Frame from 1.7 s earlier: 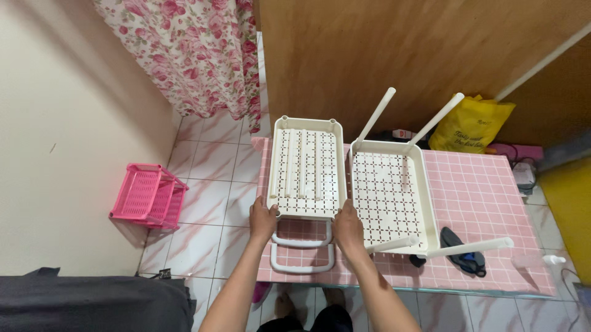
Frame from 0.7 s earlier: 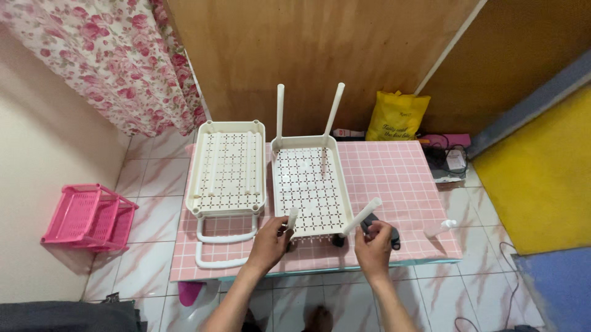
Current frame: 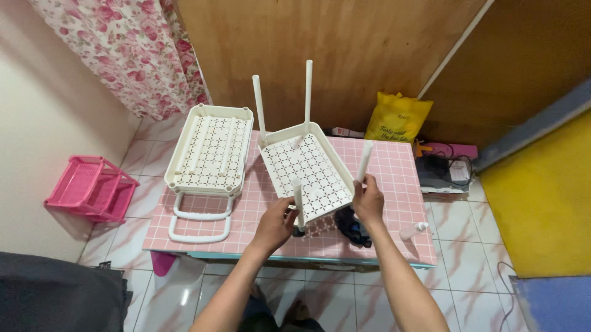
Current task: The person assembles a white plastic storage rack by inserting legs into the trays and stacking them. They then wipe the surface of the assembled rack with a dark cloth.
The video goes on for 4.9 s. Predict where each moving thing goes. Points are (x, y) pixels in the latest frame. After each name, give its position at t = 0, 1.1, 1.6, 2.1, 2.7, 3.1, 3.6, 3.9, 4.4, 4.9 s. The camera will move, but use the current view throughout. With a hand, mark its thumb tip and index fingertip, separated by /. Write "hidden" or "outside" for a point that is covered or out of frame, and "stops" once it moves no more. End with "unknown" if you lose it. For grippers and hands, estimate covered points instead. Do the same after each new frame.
white perforated tray with four upright legs: (306, 173) (313, 154) (314, 161) (316, 173) (319, 178) stops
dark gray cloth: (352, 227) (352, 227) (352, 227) (352, 227) (352, 227) (352, 227) (352, 227) (340, 229) (350, 212) (329, 184)
left hand: (296, 213)/(297, 200) (266, 127)/(250, 111) (265, 140)/(261, 137) (268, 176)/(262, 171) (272, 193)/(269, 184) (267, 196)/(267, 188) (278, 206)/(257, 194) (293, 228)/(275, 219) (303, 200)/(295, 190) (316, 191)/(298, 168)
right hand: (356, 182)/(361, 178) (379, 143)/(374, 133) (380, 142)/(380, 135) (390, 163)/(391, 155) (379, 193)/(381, 190) (380, 197)/(383, 194) (362, 221)/(370, 222) (346, 242)/(349, 228) (359, 212)/(360, 195) (326, 185)/(333, 174)

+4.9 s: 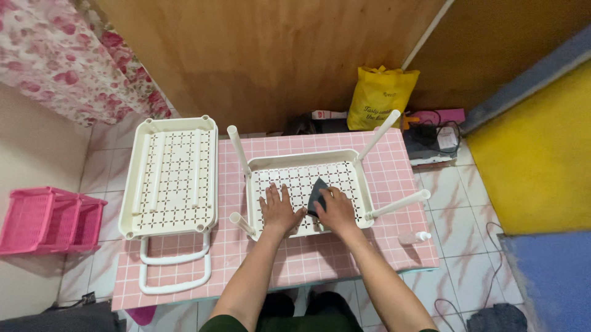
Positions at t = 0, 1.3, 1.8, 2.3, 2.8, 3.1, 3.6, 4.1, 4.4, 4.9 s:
dark gray cloth: (319, 196) (352, 204) (305, 192) (322, 174) (345, 167) (353, 202) (351, 203) (348, 204) (347, 204) (316, 195)
left hand: (305, 211)/(282, 185) (308, 216)/(283, 185) (306, 223)/(282, 184) (309, 224)/(282, 183) (308, 224)/(276, 185) (310, 222)/(278, 184) (309, 222)/(278, 185) (307, 223)/(278, 186) (297, 214)/(278, 186) (294, 214)/(278, 185)
right hand: (315, 204)/(322, 188) (341, 211)/(351, 198) (305, 209)/(296, 187) (314, 176)/(311, 162) (339, 180)/(340, 164) (337, 205)/(343, 202) (329, 225)/(332, 218) (305, 229)/(306, 229) (344, 215)/(346, 206) (320, 213)/(314, 195)

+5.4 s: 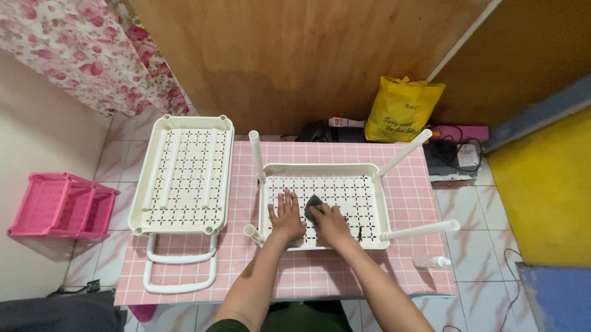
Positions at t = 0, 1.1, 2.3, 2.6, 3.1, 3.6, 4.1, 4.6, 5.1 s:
dark gray cloth: (315, 208) (310, 190) (274, 180) (274, 224) (281, 185) (280, 186) (341, 183) (297, 182) (279, 236)
left hand: (303, 225)/(291, 193) (269, 251)/(247, 244) (261, 241)/(258, 218) stops
right hand: (320, 231)/(312, 208) (316, 209)/(307, 188) (273, 198)/(271, 180) (280, 241)/(271, 226) (279, 200)/(270, 185) (282, 201)/(277, 183) (344, 198)/(337, 180) (296, 200)/(291, 179) (271, 246)/(268, 242)

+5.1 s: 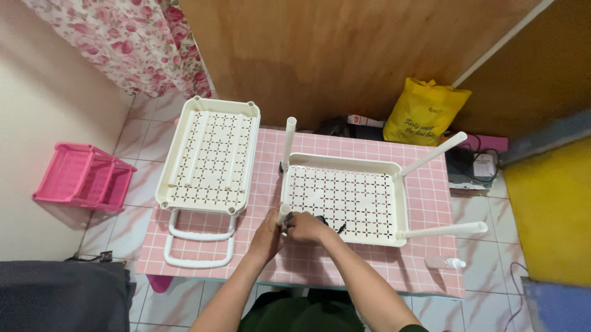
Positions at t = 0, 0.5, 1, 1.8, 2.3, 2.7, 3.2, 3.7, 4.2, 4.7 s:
dark gray cloth: (297, 222) (356, 221) (312, 201) (324, 185) (296, 198) (370, 180) (314, 174) (310, 221) (377, 219) (366, 217)
right hand: (290, 231)/(286, 228) (362, 235)/(349, 222) (315, 215)/(308, 200) (322, 202)/(317, 182) (294, 216)/(291, 197) (364, 193)/(365, 176) (307, 185)/(307, 169) (293, 229)/(288, 226) (366, 228)/(362, 227) (377, 215)/(373, 206)

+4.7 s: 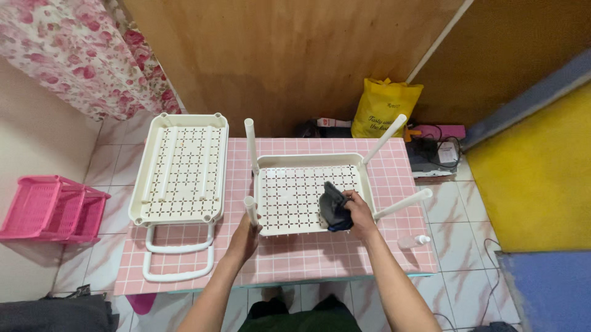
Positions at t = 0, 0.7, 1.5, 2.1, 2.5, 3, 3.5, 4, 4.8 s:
dark gray cloth: (334, 207) (379, 275) (391, 285) (382, 294) (368, 302) (369, 305) (372, 305) stops
small clear spray bottle: (413, 242) (413, 242) (429, 260) (394, 312) (391, 309) (392, 325) outside (406, 321) (409, 322)
left hand: (260, 228)/(255, 209) (374, 269)/(371, 259) (374, 266)/(387, 260) (360, 271)/(385, 270) (346, 275)/(370, 277) (347, 276)/(371, 277) (348, 276)/(375, 277) (352, 278)/(370, 276) (348, 272)/(374, 274)
right hand: (345, 204)/(340, 196) (388, 263)/(381, 258) (428, 269)/(436, 248) (388, 320)/(399, 301) (382, 315)/(395, 297) (383, 331)/(396, 315) outside/(379, 326) (393, 324)/(405, 304) (396, 324)/(408, 303)

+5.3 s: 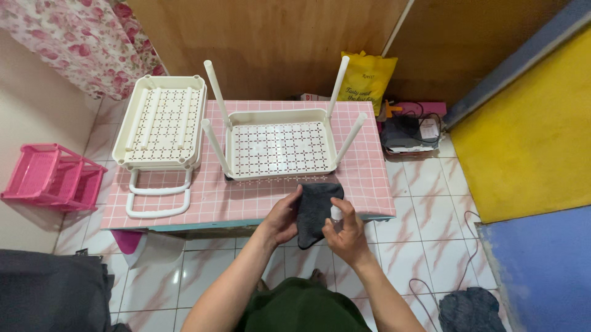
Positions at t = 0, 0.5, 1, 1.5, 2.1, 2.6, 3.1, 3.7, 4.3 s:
dark gray cloth: (317, 212) (319, 211) (322, 212) (328, 213) (312, 202) (322, 207) (314, 217) (287, 238) (317, 176)
small clear spray bottle: (337, 215) (327, 218) (331, 222) (359, 209) (366, 182) (363, 189) stops
left hand: (298, 185)/(323, 192) (294, 180)/(326, 190) (297, 181)/(329, 191) (319, 190)/(331, 196) (301, 185)/(308, 187) (307, 190)/(318, 190) (301, 201)/(308, 207) (272, 204)/(277, 211) (236, 180)/(227, 167)
right hand: (328, 220)/(335, 199) (318, 224)/(323, 202) (322, 228)/(327, 207) (350, 220)/(369, 196) (358, 187)/(367, 174) (363, 194)/(387, 178) (333, 206)/(331, 204) (299, 236)/(285, 223) (327, 170)/(322, 161)

